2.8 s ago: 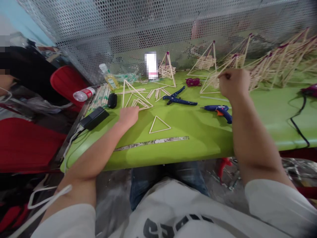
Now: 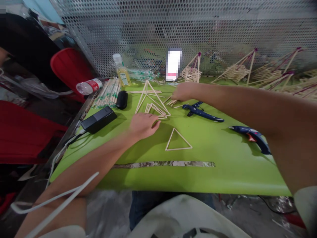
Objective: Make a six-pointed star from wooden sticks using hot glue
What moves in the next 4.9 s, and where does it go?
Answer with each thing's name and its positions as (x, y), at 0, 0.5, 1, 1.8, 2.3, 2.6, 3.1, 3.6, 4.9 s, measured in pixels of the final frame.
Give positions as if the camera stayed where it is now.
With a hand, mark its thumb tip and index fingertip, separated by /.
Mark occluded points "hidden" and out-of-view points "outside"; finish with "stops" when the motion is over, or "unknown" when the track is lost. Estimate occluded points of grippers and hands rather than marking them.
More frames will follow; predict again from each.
bunch of short wooden sticks: (172, 101) (171, 101) (177, 83) (217, 105) (213, 110) (207, 119) (207, 123) (192, 127) (187, 139)
left hand: (158, 121)/(155, 124) (153, 121)/(154, 123) (153, 121)/(154, 123) (154, 122)/(157, 123) (155, 120)/(158, 120) (156, 121)/(159, 121) (169, 125)/(170, 126) (185, 137)/(178, 132) (183, 139)/(177, 141)
right hand: (174, 102)/(172, 97) (172, 102)/(170, 96) (172, 93)/(173, 88) (211, 104)/(208, 110) (213, 102)/(207, 112) (202, 111)/(200, 115) (192, 122)/(193, 118) (185, 122)/(177, 127) (184, 121)/(169, 127)

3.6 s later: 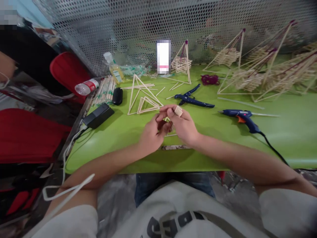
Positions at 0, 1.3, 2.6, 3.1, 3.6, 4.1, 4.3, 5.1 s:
bunch of short wooden sticks: (177, 112) (174, 124) (177, 121) (177, 121) (170, 125) (172, 124) (171, 123) (165, 122)
left hand: (172, 123)/(168, 119) (170, 124)/(166, 128) (156, 115)/(157, 116) (158, 112)/(155, 113) (178, 131)/(170, 135) (164, 115)/(159, 128) (164, 115)/(160, 129) (176, 128)/(164, 136)
right hand: (166, 107)/(163, 114) (169, 108)/(159, 116) (177, 100)/(169, 115) (178, 101)/(169, 114) (165, 109)/(155, 115) (170, 106)/(158, 115) (173, 102)/(157, 112) (169, 107)/(154, 116)

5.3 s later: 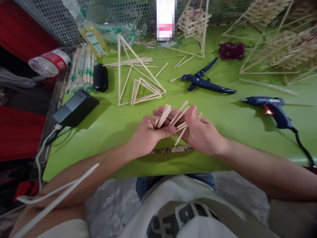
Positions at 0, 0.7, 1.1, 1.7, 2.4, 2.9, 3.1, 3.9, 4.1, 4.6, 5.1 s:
bunch of short wooden sticks: (171, 119) (166, 113) (147, 102) (143, 98) (140, 97) (139, 95) (139, 95) (179, 113) (202, 81) (191, 91) (175, 102)
left hand: (189, 126)/(173, 137) (181, 121)/(168, 132) (159, 106)/(157, 118) (151, 100)/(153, 111) (151, 98)/(151, 111) (151, 95)/(151, 110) (153, 95)/(153, 110) (187, 135)/(179, 128) (166, 106)/(165, 102) (157, 102)/(151, 96) (154, 97)/(159, 100)
right hand: (185, 100)/(156, 115) (191, 110)/(158, 119) (176, 76)/(179, 78) (177, 49)/(179, 48) (168, 63)/(168, 55) (159, 72)/(160, 66) (164, 54)/(171, 61) (174, 95)/(179, 109) (199, 57)/(194, 78) (169, 92)/(182, 93) (157, 86)/(165, 107)

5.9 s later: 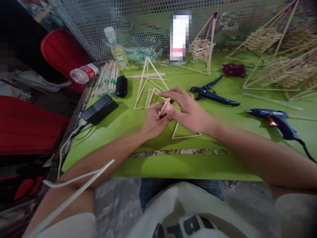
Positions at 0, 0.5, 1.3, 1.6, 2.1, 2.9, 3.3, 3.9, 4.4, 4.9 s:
bunch of short wooden sticks: (165, 108) (164, 112) (163, 117) (161, 116) (165, 118) (162, 115) (158, 109) (166, 120) (167, 118) (176, 122)
small wooden stick triangle: (184, 130) (184, 130) (184, 130) (184, 130) (184, 130) (184, 130) (184, 130) (188, 127) (192, 124) (204, 114)
left hand: (181, 111)/(169, 116) (183, 112)/(170, 120) (183, 113)/(173, 124) (177, 115)/(172, 121) (184, 117)/(169, 126) (183, 114)/(176, 123) (177, 106)/(171, 115) (168, 119)/(165, 123) (170, 119)/(166, 121) (182, 129)/(177, 118)
right hand: (164, 106)/(158, 100) (179, 109)/(177, 109) (171, 131)/(166, 108) (168, 135)/(160, 111) (168, 134)/(162, 107) (171, 129)/(168, 101) (193, 113)/(194, 114) unknown

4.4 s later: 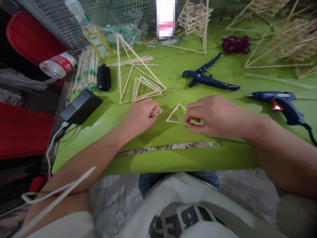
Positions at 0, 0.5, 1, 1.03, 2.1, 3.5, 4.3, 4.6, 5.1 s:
bunch of short wooden sticks: (156, 112) (165, 115) (156, 129) stops
small wooden stick triangle: (183, 116) (194, 105) (179, 121) (179, 121) (177, 107) (167, 92) (168, 89) (163, 84) (161, 84)
left hand: (160, 112)/(157, 114) (174, 122)/(168, 109) (173, 107)/(171, 119) (173, 107)/(171, 119) (178, 119)/(173, 122) (169, 103)/(164, 110) (167, 106)/(166, 110) (161, 101)/(162, 108) (161, 101)/(161, 105)
right hand: (187, 123)/(190, 127) (197, 110)/(206, 110) (186, 128)/(195, 134) (185, 129)/(196, 135) (173, 128)/(175, 127) (173, 137)/(177, 141) (168, 122)/(177, 124) (175, 120)/(180, 123) (194, 105)/(206, 101)

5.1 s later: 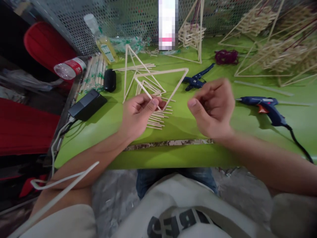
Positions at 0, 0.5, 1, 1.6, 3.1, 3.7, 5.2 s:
small wooden stick triangle: (161, 85) (171, 97) (168, 110) (170, 127) (168, 120) (160, 104) (170, 112)
left hand: (161, 98)/(161, 103) (168, 104)/(165, 109) (173, 124)/(170, 119) (171, 144)/(170, 134) (165, 127)/(165, 122) (157, 109)/(157, 106) (170, 123)/(166, 114)
right hand: (187, 102)/(198, 100) (196, 91)/(185, 97) (196, 103)/(197, 111) (222, 79)/(212, 93) (183, 102)/(187, 109) (206, 73)/(199, 87) unknown

